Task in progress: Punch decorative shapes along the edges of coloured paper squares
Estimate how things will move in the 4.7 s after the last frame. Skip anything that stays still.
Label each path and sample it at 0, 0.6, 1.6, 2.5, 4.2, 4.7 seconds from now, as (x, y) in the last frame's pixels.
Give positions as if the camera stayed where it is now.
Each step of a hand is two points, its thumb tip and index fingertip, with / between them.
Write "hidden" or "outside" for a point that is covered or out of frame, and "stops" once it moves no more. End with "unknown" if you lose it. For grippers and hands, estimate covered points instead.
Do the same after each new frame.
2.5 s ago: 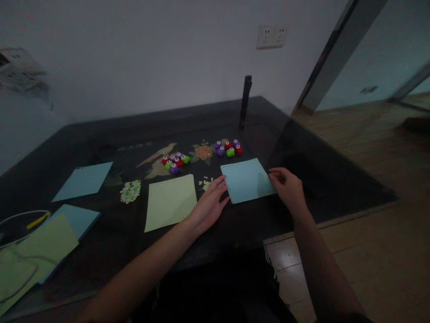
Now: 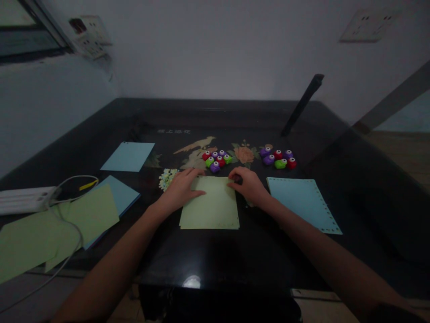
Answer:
light green paper square with punched edges: (210, 201) (212, 192) (217, 182) (216, 179) (197, 162) (228, 170)
green craft punch: (228, 159) (228, 159) hidden hidden (234, 159) (263, 184)
left hand: (204, 192)/(205, 176) (203, 179)/(202, 170) (208, 189)/(207, 187) (210, 194)/(209, 190) (205, 178)/(201, 178) (236, 190)/(231, 192)
right hand: (230, 184)/(230, 181) (234, 172)/(237, 171) (235, 179)/(241, 179) (238, 170)/(242, 174) (233, 165)/(232, 158) (262, 188)/(258, 178)

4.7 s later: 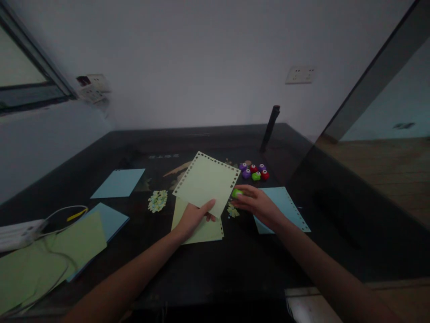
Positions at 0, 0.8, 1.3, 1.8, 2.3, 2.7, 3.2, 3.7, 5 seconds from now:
light green paper square with punched edges: (206, 184) (207, 190) (207, 191) (210, 194) (213, 197) stops
green craft punch: (236, 193) (236, 197) (236, 198) (234, 201) stops
left hand: (215, 201)/(213, 205) (214, 208)/(210, 225) (213, 209)/(209, 228) (215, 211)/(210, 232) (215, 213)/(207, 232) stops
right hand: (236, 197)/(234, 189) (236, 198)/(234, 195) (235, 200)/(234, 195) (232, 204)/(233, 201) (231, 207)/(234, 205) (230, 207)/(233, 204) (230, 207)/(234, 206) (230, 208)/(234, 207) (231, 207)/(231, 202)

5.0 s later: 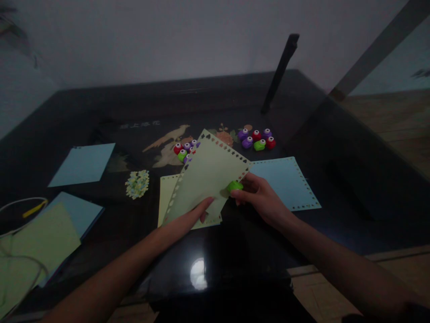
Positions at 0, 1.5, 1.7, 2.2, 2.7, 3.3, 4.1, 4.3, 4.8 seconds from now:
light green paper square with punched edges: (206, 179) (199, 173) (194, 169) (190, 165) (192, 165) (188, 163) (200, 158) (203, 159) (213, 167)
green craft punch: (235, 188) (236, 185) (238, 182) (244, 176) (242, 178) (244, 177) (297, 136) (287, 134) (280, 137)
left hand: (211, 198)/(198, 220) (209, 195)/(209, 219) (206, 193)/(206, 215) (204, 190)/(204, 213) (204, 190)/(205, 213) (201, 187)/(202, 204) (202, 188)/(199, 196) (202, 188)/(199, 195) (208, 194)/(206, 198)
right hand: (230, 193)/(230, 184) (232, 193)/(233, 182) (235, 185)/(231, 178) (249, 167)/(235, 175) (244, 172)/(237, 178) (245, 172)/(236, 168) (287, 138)/(287, 132) (281, 137)/(283, 132) (275, 140)/(275, 135)

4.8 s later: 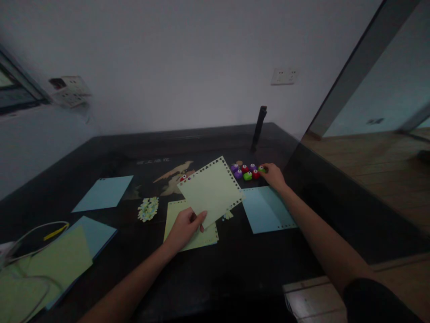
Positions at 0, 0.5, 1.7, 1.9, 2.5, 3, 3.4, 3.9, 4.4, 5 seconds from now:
light green paper square with punched edges: (211, 191) (212, 193) (229, 190) (247, 182) (267, 206) (267, 208) (266, 208) (266, 208) (272, 206) (272, 206)
left hand: (207, 213)/(205, 218) (208, 214)/(206, 221) (213, 204)/(214, 209) (229, 196)/(225, 182) (254, 215)/(255, 215) (255, 218)/(256, 216) (253, 218)/(254, 215) (248, 213)/(250, 210) (179, 205)/(180, 198) (184, 217)/(181, 200)
right hand: (260, 172)/(260, 168) (255, 172)/(254, 168) (245, 176)/(248, 176) (263, 172)/(265, 171) (276, 190)/(279, 189) (276, 193)/(278, 193) (277, 193)/(278, 192) (277, 190)/(277, 184) (221, 201)/(219, 195) (209, 198)/(208, 190)

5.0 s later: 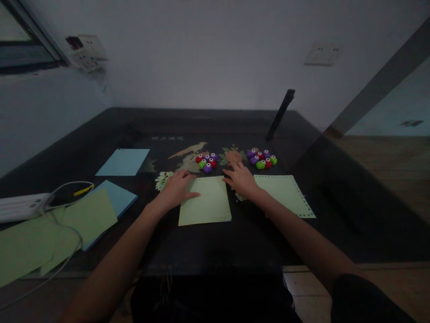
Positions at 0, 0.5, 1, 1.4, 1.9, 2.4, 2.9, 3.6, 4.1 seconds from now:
light green paper square with punched edges: (205, 199) (205, 199) (204, 196) (212, 189) (222, 176) (231, 172) (253, 162) (258, 162) (264, 159)
red craft punch: (200, 159) (200, 159) (200, 159) (200, 159) (200, 159) (200, 159) (200, 159) (198, 155) (230, 178)
left hand: (199, 194)/(196, 178) (199, 193)/(198, 179) (192, 179)/(194, 169) (197, 176)/(194, 167) (207, 182)/(209, 181) (208, 180)/(209, 185) (200, 160)/(199, 156) (201, 154)/(198, 155) (231, 178)/(231, 173)
right hand: (224, 179)/(223, 172) (238, 193)/(234, 183) (231, 187)/(228, 180) (230, 193)/(231, 190) (237, 184)/(236, 181) (240, 187)/(238, 185) (257, 180)/(257, 182) stops

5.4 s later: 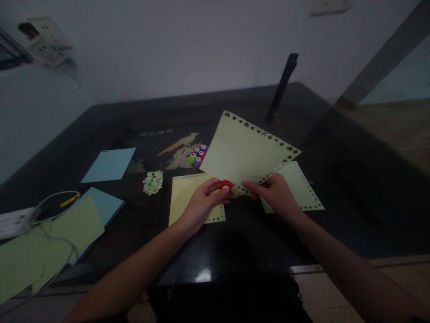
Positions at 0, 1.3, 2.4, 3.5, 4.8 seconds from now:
right hand: (244, 183)/(250, 191) (242, 185)/(240, 181) stops

